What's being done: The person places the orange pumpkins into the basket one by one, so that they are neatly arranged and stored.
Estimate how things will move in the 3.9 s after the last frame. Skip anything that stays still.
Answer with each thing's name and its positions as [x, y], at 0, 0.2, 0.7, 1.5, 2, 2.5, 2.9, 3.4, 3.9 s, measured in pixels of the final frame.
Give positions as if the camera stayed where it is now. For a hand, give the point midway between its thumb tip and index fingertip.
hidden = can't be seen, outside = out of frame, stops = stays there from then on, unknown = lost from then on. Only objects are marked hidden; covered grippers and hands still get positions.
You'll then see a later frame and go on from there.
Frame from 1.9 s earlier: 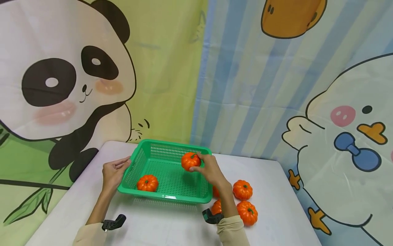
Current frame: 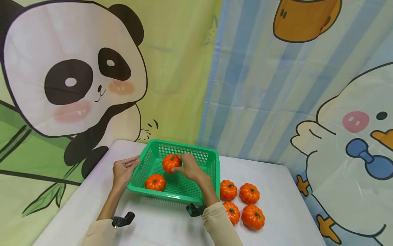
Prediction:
small orange pumpkin: [172, 164] [170, 164] [168, 164] [167, 167] stops
right hand: [170, 167] [168, 167] [166, 168] [166, 171] [165, 172] [163, 170] [165, 168] [170, 167] [180, 165]

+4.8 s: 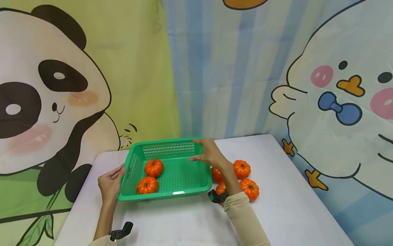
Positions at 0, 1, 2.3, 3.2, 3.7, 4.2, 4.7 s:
right hand: [188, 150] [221, 153] [238, 164] [238, 168] stops

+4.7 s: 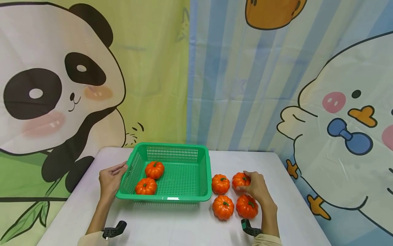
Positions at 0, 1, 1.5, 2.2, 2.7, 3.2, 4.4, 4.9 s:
small orange pumpkin: [241, 182] [241, 179] [241, 177] [241, 176] [239, 174] [236, 174] [220, 171] [212, 172]
right hand: [239, 181] [239, 178] [239, 177] [238, 175] [236, 173] [232, 173] [215, 171] [207, 172]

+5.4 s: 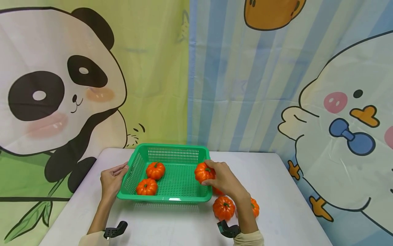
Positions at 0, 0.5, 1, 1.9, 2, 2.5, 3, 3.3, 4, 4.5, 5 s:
small orange pumpkin: [205, 173] [196, 175] [186, 177] [174, 184] [173, 185] [170, 187] stops
right hand: [200, 174] [190, 177] [180, 178] [169, 186] [168, 187] [166, 188] [165, 189] [165, 189] [165, 189] [167, 188] [174, 183]

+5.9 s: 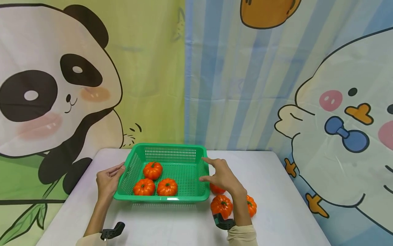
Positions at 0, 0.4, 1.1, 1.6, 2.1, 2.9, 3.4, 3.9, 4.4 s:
small orange pumpkin: [217, 187] [217, 187] [217, 187] [217, 187] [219, 184] [220, 182] [222, 179] [224, 177] [224, 176]
right hand: [199, 170] [209, 170] [218, 178] [218, 182] [218, 183] [219, 181] [220, 178] [222, 176] [223, 175]

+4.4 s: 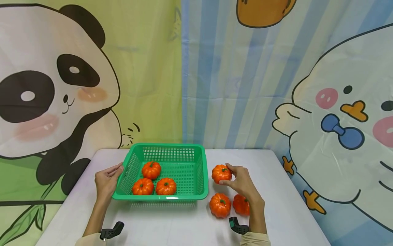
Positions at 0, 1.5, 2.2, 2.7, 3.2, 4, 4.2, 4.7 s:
small orange pumpkin: [222, 174] [223, 170] [220, 167] [216, 166] [213, 166] [201, 166] [196, 165] [189, 166]
right hand: [221, 174] [223, 170] [220, 167] [215, 166] [211, 166] [199, 165] [195, 165] [187, 165]

